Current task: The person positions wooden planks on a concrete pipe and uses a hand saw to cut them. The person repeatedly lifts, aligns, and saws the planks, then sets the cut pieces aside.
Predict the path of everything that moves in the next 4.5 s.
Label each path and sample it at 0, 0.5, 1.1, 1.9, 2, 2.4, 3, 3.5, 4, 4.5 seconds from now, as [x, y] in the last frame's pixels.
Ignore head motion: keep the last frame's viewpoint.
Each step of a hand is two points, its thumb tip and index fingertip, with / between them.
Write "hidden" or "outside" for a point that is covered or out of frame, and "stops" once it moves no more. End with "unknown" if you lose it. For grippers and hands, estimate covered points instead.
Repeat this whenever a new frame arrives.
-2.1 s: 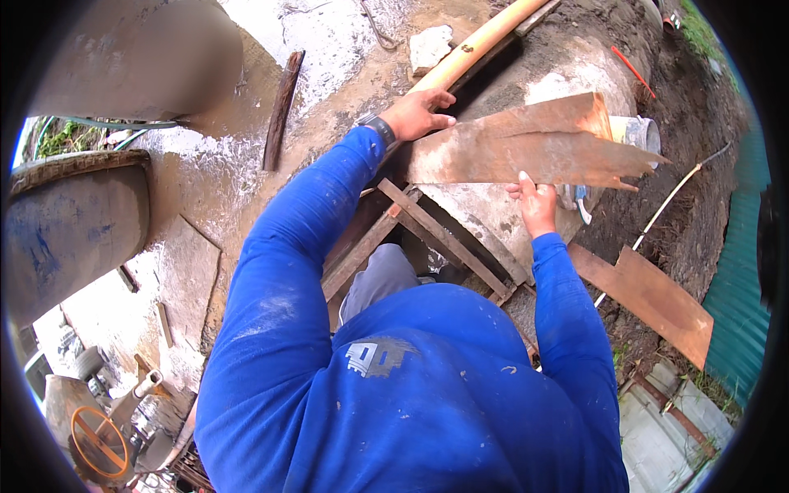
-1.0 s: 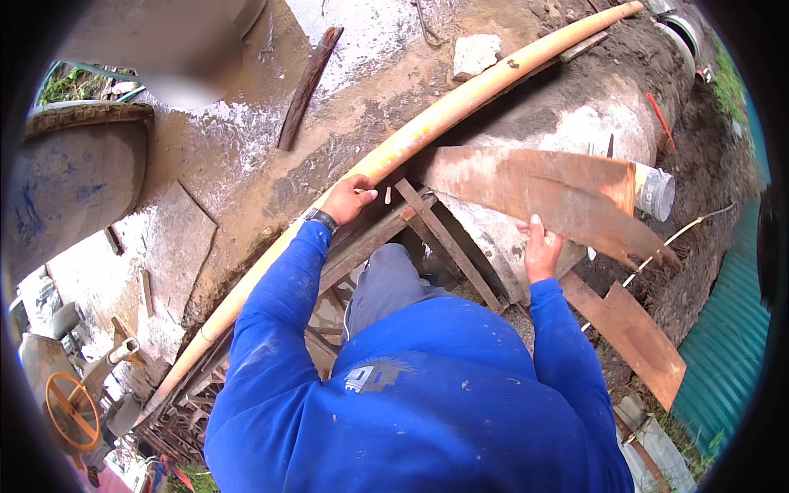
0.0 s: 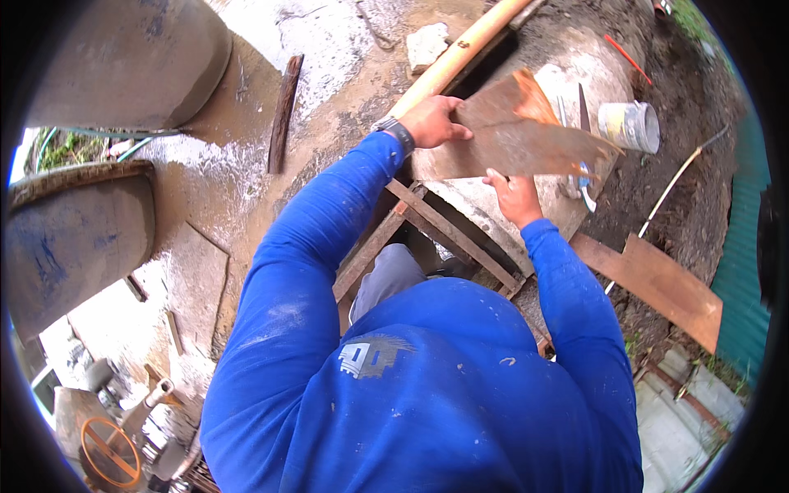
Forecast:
split brown plywood plank: [499, 136] [478, 118] [473, 103] [498, 135] [481, 121] [481, 107] [475, 103] [475, 100] [463, 118] [516, 72]
left hand: [468, 138]/[460, 113] [442, 123]/[440, 110] [453, 109]/[449, 99] [468, 135]/[458, 106] [457, 127]/[451, 104] [455, 110]/[453, 93] [450, 103]/[450, 94] [450, 106]/[448, 97] [465, 114]/[459, 103] [531, 55]/[515, 48]
right hand: [492, 175]/[489, 175] [477, 158]/[490, 162] [506, 244]/[511, 238] [534, 245]/[535, 236] [523, 242]/[524, 232] [499, 293]/[501, 286] [502, 289]/[505, 285] [436, 230]/[445, 214] [397, 187]/[406, 182] [430, 175]/[430, 173]

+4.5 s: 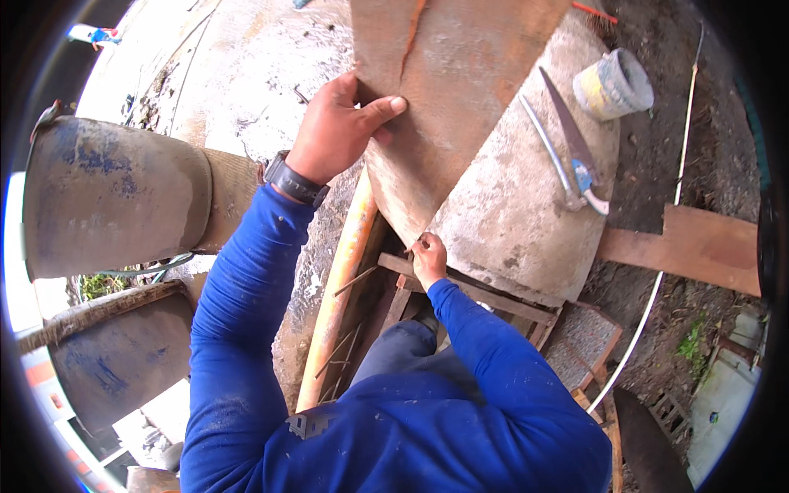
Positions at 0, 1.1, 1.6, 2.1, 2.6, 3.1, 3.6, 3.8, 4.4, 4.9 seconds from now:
split brown plywood plank: [438, 105] [319, 141] [378, 245] [383, 248] [407, 338] [607, 222] [563, 97] [540, 85] [585, 135] [536, 94]
left hand: [397, 100]/[384, 99] [187, 201]/[180, 207] [471, 281]/[474, 265] [477, 261]/[470, 249] [569, 283]/[561, 280] [629, 244]/[626, 244] [608, 198]/[608, 178] [603, 191]/[602, 173] [592, 187]/[594, 173] [575, 183]/[576, 161]
right hand: [414, 244]/[415, 241] [534, 234]/[546, 233] [509, 288]/[519, 288] [511, 263]/[521, 262] [591, 263]/[591, 250] [598, 235]/[598, 227] [585, 187]/[574, 179] [577, 186]/[569, 177] [587, 203]/[594, 191] [580, 203]/[579, 192]

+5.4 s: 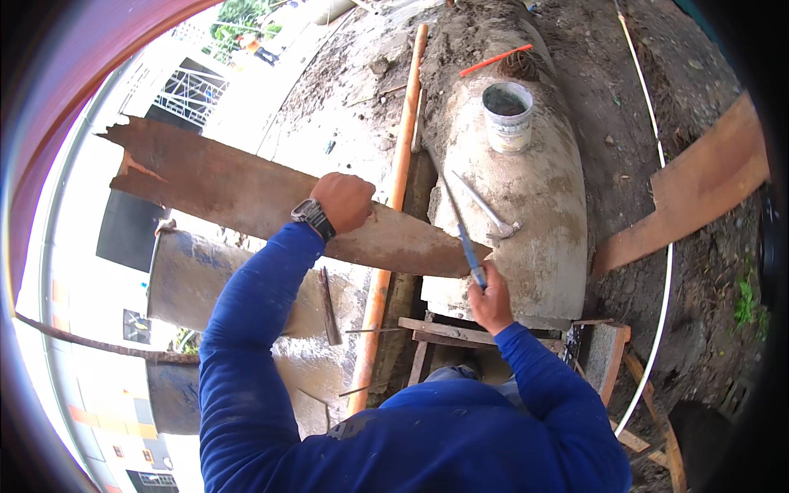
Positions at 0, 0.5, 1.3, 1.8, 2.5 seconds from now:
split brown plywood plank: [281, 203] [273, 212] [283, 206] [301, 212] [317, 227]
hand saw with blue handle: [457, 218] [419, 149] [405, 202] [392, 208] [392, 252]
left hand: [367, 209]/[358, 203] [390, 227]/[380, 217] [368, 202]/[352, 194] [366, 200]/[346, 194] [339, 201]/[320, 197]
right hand: [477, 281]/[477, 270] [426, 228]/[433, 217] [441, 278]/[443, 272] [431, 285]/[435, 260] [440, 320]/[441, 292]

